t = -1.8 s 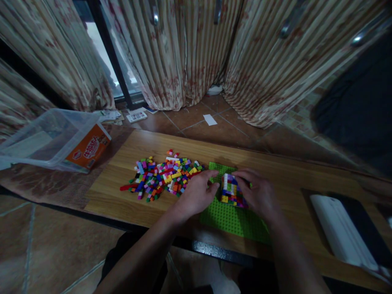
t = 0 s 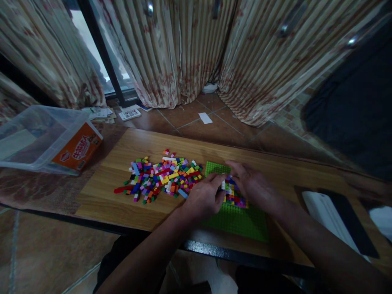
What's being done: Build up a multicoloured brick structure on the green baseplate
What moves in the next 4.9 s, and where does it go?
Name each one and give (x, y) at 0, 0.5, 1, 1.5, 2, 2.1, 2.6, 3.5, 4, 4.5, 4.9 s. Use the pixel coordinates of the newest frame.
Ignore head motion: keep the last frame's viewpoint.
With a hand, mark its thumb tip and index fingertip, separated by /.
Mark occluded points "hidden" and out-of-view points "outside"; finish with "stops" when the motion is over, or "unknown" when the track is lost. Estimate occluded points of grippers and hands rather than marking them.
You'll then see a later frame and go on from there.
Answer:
long light blue brick: (230, 181) (233, 181) (233, 181) (239, 178) (240, 176) stops
long light blue brick: (183, 194) (183, 194) (183, 194) (183, 194) (183, 194) (183, 194) (183, 194) (202, 187) (245, 181) (237, 179) (236, 180)
left hand: (225, 193)/(229, 177) (225, 193)/(230, 177) (225, 193)/(229, 176) (224, 192)/(229, 176) (229, 189)/(231, 175) (229, 189)/(232, 174) (175, 152)/(177, 144) (189, 159)/(191, 153) (218, 183)/(222, 175) (220, 186)/(225, 178) (219, 187)/(225, 179)
right hand: (234, 177)/(223, 165) (237, 174)/(235, 166) (230, 173)/(228, 177) (252, 170)/(244, 172) (253, 168)/(243, 171) (253, 166)/(244, 170) (200, 196)/(194, 191) (206, 192)/(205, 190) (241, 183)/(243, 179) (230, 184)/(233, 179) (242, 181)/(237, 177)

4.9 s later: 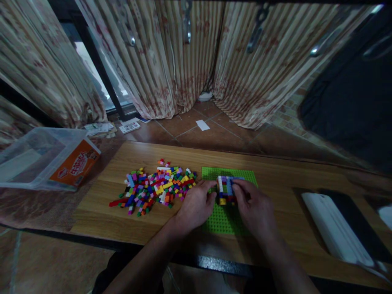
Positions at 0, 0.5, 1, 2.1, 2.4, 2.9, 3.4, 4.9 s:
left hand: (213, 194)/(219, 185) (215, 195)/(220, 183) (217, 197)/(222, 184) (163, 162)/(163, 155) (166, 172)/(172, 163) (180, 187)/(191, 172) (175, 188)/(190, 178) (176, 175)/(185, 168)
right hand: (235, 187)/(232, 183) (233, 186)/(231, 187) (232, 185)/(230, 190) (220, 194)/(217, 195) (196, 196)/(188, 190) (193, 193)/(187, 183) (194, 193)/(188, 187) (205, 188)/(200, 190)

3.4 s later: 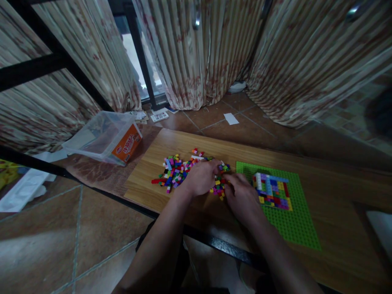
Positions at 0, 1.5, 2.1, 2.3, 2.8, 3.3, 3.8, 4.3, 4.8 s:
long red brick: hidden (236, 177) (281, 180) stops
left hand: (210, 176)/(224, 169) (213, 163)/(222, 158) (225, 172)/(233, 168) (225, 172)/(233, 168) (225, 172)/(231, 168) (225, 174)/(232, 168) (217, 163)/(222, 159) (194, 155)/(197, 149) (193, 173)/(204, 168)
right hand: (228, 184)/(221, 178) (245, 180)/(239, 181) (290, 184)/(280, 183) (290, 181)/(280, 181) (283, 178)/(281, 179) (282, 177)/(282, 174) (288, 175)/(285, 173) (309, 173)/(309, 174) (290, 176)/(286, 171)

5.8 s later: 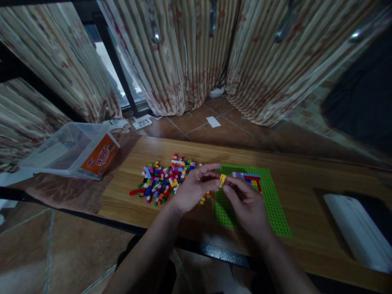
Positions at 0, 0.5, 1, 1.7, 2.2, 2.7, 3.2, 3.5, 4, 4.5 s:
yellow brick: (222, 180) (253, 178) (246, 182) stops
left hand: (225, 184)/(223, 168) (230, 185)/(229, 176) (232, 190)/(236, 180) (232, 191)/(236, 182) (227, 185)/(229, 176) (186, 155)/(185, 151) (159, 158)/(160, 152) (165, 163)/(169, 153) (171, 166)/(177, 162) unknown
right hand: (225, 189)/(221, 180) (251, 180)/(252, 179) (247, 180)/(246, 182) (249, 181)/(245, 182) (249, 181)/(245, 182) (215, 197)/(210, 195) (193, 200)/(188, 200) (199, 193)/(193, 190) (202, 193)/(195, 191) (202, 193)/(194, 191)

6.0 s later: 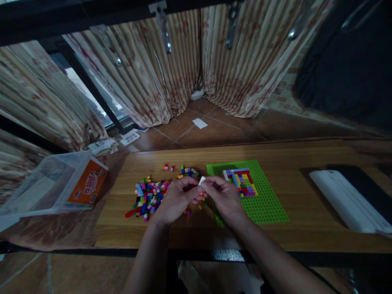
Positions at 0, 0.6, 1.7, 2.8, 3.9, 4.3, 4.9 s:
long white brick: (202, 181) (200, 178) (194, 176) (244, 175) (245, 175) (244, 176) (248, 180)
left hand: (206, 188)/(202, 190) (204, 185)/(201, 184) (198, 182)/(197, 181) (214, 182)/(213, 181) (213, 184)/(214, 184) stops
right hand: (201, 184)/(201, 184) (207, 180)/(205, 180) (199, 182)/(194, 175) (252, 175)/(245, 176) (252, 175)/(248, 171) (251, 178)/(246, 176) (251, 184)/(246, 179)

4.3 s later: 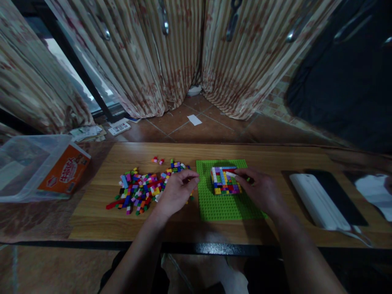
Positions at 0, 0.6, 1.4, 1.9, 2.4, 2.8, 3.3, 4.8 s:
right hand: (237, 176)/(233, 174) (237, 182)/(233, 177) (235, 181)/(237, 174) (236, 180)/(237, 176) (229, 180)/(230, 176) (226, 183)/(228, 176) (231, 181)/(230, 175) (228, 183)/(227, 176)

